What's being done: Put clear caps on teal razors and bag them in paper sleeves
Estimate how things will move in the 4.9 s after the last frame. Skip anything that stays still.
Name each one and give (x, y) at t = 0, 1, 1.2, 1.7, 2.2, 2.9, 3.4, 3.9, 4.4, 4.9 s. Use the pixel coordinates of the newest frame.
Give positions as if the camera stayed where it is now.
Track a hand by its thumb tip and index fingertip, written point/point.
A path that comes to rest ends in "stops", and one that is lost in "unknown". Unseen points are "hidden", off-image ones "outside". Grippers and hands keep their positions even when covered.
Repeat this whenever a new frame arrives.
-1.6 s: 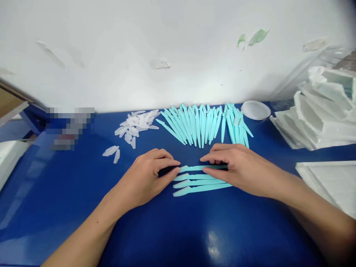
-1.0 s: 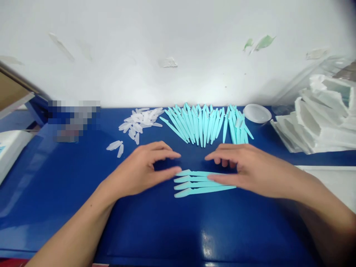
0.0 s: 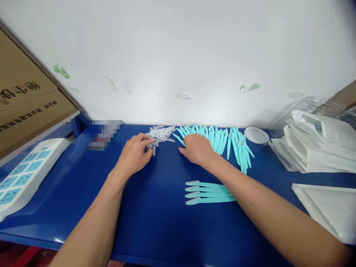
teal razor: (211, 200) (211, 200) (211, 200) (211, 200) (211, 200) (211, 200) (210, 201) (211, 201) (212, 201) (219, 211)
teal razor: hidden (177, 142) (184, 146) (209, 160) (208, 166) (209, 179) (207, 181) (207, 182) (208, 181) (211, 186)
clear razor cap: hidden hidden (158, 140) (182, 157) (190, 165) (194, 177) stops
left hand: (152, 147)/(158, 141) (157, 143)/(158, 143) (161, 140)/(162, 142) (181, 156)/(183, 157) (189, 163)/(190, 164) (195, 179)/(198, 173) (196, 204)/(201, 180) (195, 202)/(203, 180) (195, 203)/(207, 186) (200, 207)/(207, 199)
right hand: (182, 148)/(186, 147) (177, 145)/(179, 139) (189, 143)/(188, 144) (213, 165)/(206, 160) (213, 169)/(205, 165) (214, 180)/(210, 182) (218, 199)/(211, 190) (220, 198)/(210, 188) (222, 198)/(209, 185) (224, 201)/(215, 194)

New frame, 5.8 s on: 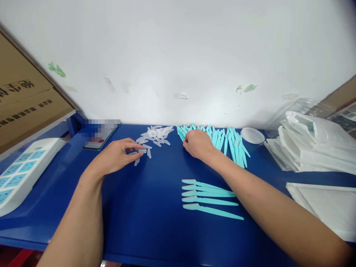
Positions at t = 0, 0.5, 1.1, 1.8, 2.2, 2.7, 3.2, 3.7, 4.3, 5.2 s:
teal razor: hidden (209, 159) (211, 161) (210, 163) (211, 163) (207, 171) (207, 180) stops
clear razor cap: (142, 151) (168, 156) (181, 156) (178, 157) (180, 158) (190, 169) (188, 177) stops
clear razor cap: hidden hidden hidden hidden hidden hidden hidden hidden (167, 154) (180, 159)
left hand: (145, 154)/(147, 150) (172, 157)/(170, 158) (181, 156)/(181, 153) (180, 157)/(179, 156) (181, 159)/(179, 157) (191, 168)/(192, 169) (187, 166)/(188, 166) (153, 144)/(158, 139) (168, 156)/(168, 155) (182, 159)/(181, 158)
right hand: (187, 140)/(187, 142) (215, 158)/(217, 164) (213, 162)/(212, 172) (214, 164)/(211, 173) (214, 163)/(212, 174) (209, 170)/(209, 177) (206, 167)/(209, 172) (192, 140)/(192, 144) (211, 158)/(207, 157) (211, 163)/(206, 161)

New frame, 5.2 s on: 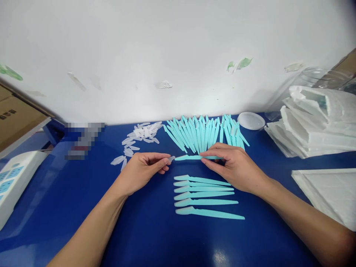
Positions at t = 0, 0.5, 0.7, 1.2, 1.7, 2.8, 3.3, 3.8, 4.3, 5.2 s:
teal razor: (202, 158) (201, 165) (202, 169) (201, 174) stops
teal razor: hidden hidden hidden hidden hidden hidden hidden hidden (182, 133) (205, 158)
clear razor cap: (171, 159) (182, 164) (184, 167) (181, 173) stops
clear razor cap: hidden hidden hidden hidden hidden hidden hidden (118, 160) (134, 158) (168, 154)
left hand: (170, 160)/(171, 157) (181, 165)/(184, 164) (183, 169)/(187, 168) (184, 179)/(187, 170) (186, 188)/(188, 171) (186, 188)/(190, 167) (181, 178)/(183, 162) (122, 162)/(120, 157) unknown
right hand: (204, 160)/(198, 158) (203, 167)/(197, 168) (205, 170)/(201, 173) (205, 181)/(201, 171) (206, 188)/(199, 168) (210, 161)/(210, 161) (196, 148)/(201, 149) (171, 141)/(176, 139) (183, 133)/(184, 139) (208, 159)/(215, 167)

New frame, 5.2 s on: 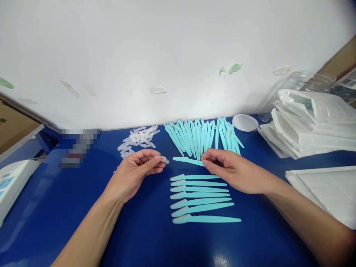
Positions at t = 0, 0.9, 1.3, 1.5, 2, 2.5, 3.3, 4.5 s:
teal razor: (200, 162) (200, 163) (198, 168) (197, 172) stops
clear razor cap: (164, 159) (169, 160) (178, 167) (179, 173) (179, 174) stops
left hand: (161, 157)/(160, 155) (165, 160)/(166, 165) (177, 167)/(178, 172) (178, 172)/(179, 177) (171, 173)/(174, 171) (175, 188)/(180, 180) (184, 193)/(191, 187) (131, 175)/(129, 172)
right hand: (203, 164)/(210, 171) (204, 164)/(210, 172) (198, 167)/(201, 176) (198, 170)/(198, 176) (201, 176)/(201, 175) (205, 164)/(212, 169) (208, 158)/(213, 164) (188, 144)/(191, 145)

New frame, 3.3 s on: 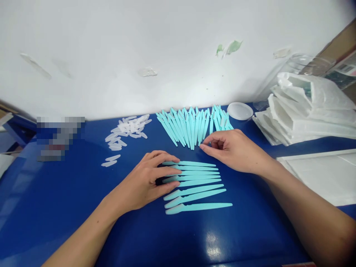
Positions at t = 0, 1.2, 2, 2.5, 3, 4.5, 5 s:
teal razor: hidden hidden hidden (186, 144) (192, 149) (188, 165) (189, 168)
clear razor cap: hidden (117, 159) (133, 154) (148, 140) (155, 146) (167, 163) (168, 167)
left hand: (176, 183)/(184, 176) (120, 167)/(119, 164) (135, 151)/(138, 147) (142, 140)/(146, 141) (155, 150)/(158, 148) (167, 168)/(169, 164) (211, 209)/(215, 201)
right hand: (201, 147)/(206, 152) (181, 133)/(184, 134) (166, 135)/(168, 133) (188, 147)/(189, 147) (195, 154)/(193, 153) unknown

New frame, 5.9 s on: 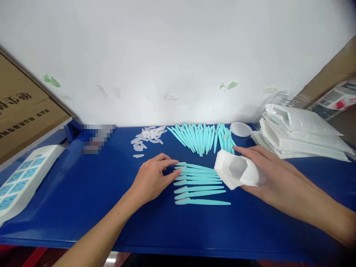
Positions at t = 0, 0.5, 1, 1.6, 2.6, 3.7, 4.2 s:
teal razor: (197, 175) (197, 175) (197, 175) hidden hidden (181, 170) (189, 165)
teal razor: (196, 171) (196, 171) (196, 171) (196, 171) (202, 161) hidden hidden
teal razor: (196, 169) (196, 169) (194, 166) (202, 164) hidden hidden hidden
teal razor: (196, 167) (179, 160) hidden hidden hidden hidden hidden
clear razor cap: (180, 173) (180, 173) (180, 173) hidden hidden (162, 176) hidden
clear razor cap: (180, 164) (156, 162) hidden hidden hidden hidden hidden
white paper sleeve: (239, 170) (228, 166) (224, 165) (210, 166) (210, 166) (214, 164) (212, 166)
left hand: (182, 168)/(182, 164) (154, 166)/(153, 163) (182, 163)/(183, 159) (188, 166)/(191, 167) (192, 160)/(196, 159) (170, 174)/(171, 169) (176, 167)/(178, 167)
right hand: (240, 179)/(233, 150) (234, 177)/(223, 162) (230, 177)/(219, 160) (218, 178)/(208, 164) (219, 176)/(207, 163) (223, 174)/(212, 160) (221, 176)/(211, 164)

